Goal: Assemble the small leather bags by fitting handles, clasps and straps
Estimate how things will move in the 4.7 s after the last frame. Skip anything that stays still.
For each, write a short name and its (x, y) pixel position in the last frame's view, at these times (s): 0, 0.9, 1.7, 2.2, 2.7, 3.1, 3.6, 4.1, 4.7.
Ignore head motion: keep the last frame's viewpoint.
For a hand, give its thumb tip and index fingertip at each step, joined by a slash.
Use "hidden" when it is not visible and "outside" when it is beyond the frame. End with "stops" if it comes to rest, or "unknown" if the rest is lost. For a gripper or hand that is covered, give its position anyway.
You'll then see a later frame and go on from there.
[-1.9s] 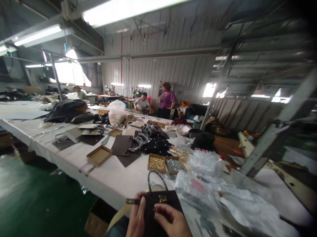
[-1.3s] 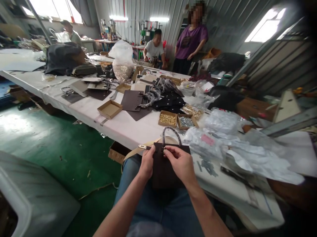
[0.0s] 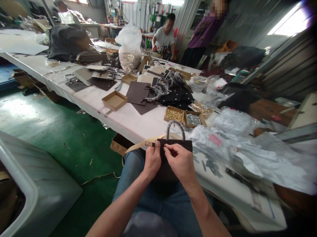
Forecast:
dark brown leather bag panel with handle: (168, 163) (178, 159) (186, 149) (180, 148) (178, 168) (179, 169) (169, 168) (170, 163) (171, 166)
small gold metal fitting: hidden hidden hidden hidden (266, 153) (213, 161) (176, 156) (176, 156) hidden
left hand: (159, 140)/(163, 148) (160, 139)/(160, 150) (154, 121)/(150, 116) (165, 128)/(159, 122) (165, 150)/(163, 149) (165, 149)/(163, 148) (162, 149)/(160, 149) (162, 146)/(161, 148) (164, 148)/(162, 149)

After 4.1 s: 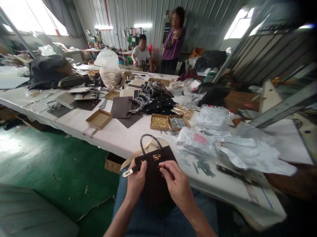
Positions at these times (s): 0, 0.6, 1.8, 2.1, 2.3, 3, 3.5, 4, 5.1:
dark brown leather bag panel with handle: (156, 176) (157, 179) (164, 185) (164, 183) (164, 183) (163, 183) (165, 186) (167, 187) (174, 195)
small gold metal fitting: (160, 167) hidden (174, 156) (174, 157) (174, 157) (173, 159) (173, 159) (173, 160) (186, 170)
left hand: (145, 159)/(146, 161) (147, 162)/(147, 162) (149, 165)/(149, 165) (148, 164)/(147, 162) (148, 163)/(147, 161) (149, 163)/(148, 160) (156, 167)/(156, 169) (161, 172)/(160, 167) (162, 175)/(160, 175)
right hand: (163, 168)/(159, 165) (161, 170)/(157, 170) (175, 155)/(173, 153) (176, 157)/(174, 155) (176, 158)/(173, 156) (175, 159)/(173, 161) (174, 159)/(172, 162) (174, 161)/(173, 161) (186, 171)/(187, 171)

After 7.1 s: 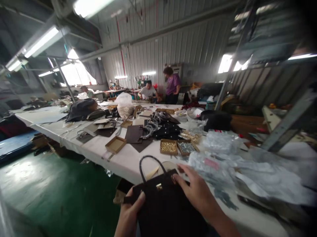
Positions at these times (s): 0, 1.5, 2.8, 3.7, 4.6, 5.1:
dark brown leather bag panel with handle: (166, 207) outside (169, 188) (160, 184) (181, 194) (169, 187)
left hand: (145, 192)/(145, 185) (152, 205)/(145, 172) (156, 173)/(154, 176) (150, 166)/(147, 162) (161, 170)/(159, 174) (152, 170)/(150, 172)
right hand: (178, 176)/(176, 167) (223, 226)/(219, 202) (174, 170)/(175, 170) unknown

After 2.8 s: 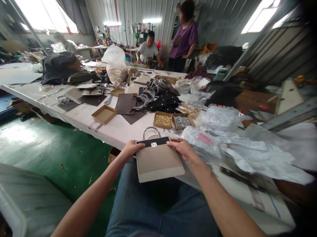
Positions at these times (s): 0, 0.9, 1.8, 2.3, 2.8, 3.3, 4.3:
dark brown leather bag panel with handle: (158, 159) (150, 156) (170, 167) (159, 159) (158, 161) (157, 160) (164, 160)
left hand: (146, 145)/(144, 147) (140, 139)/(137, 134) (152, 145)/(150, 148) (143, 143)/(140, 144) (143, 145)/(139, 147) (143, 146)/(140, 148) (150, 147)/(148, 148)

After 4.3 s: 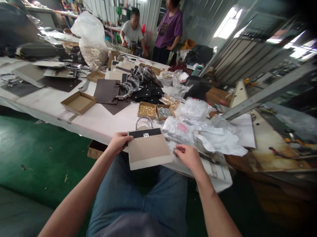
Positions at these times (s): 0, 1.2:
right hand: (177, 150)/(176, 148) (150, 136)/(147, 138)

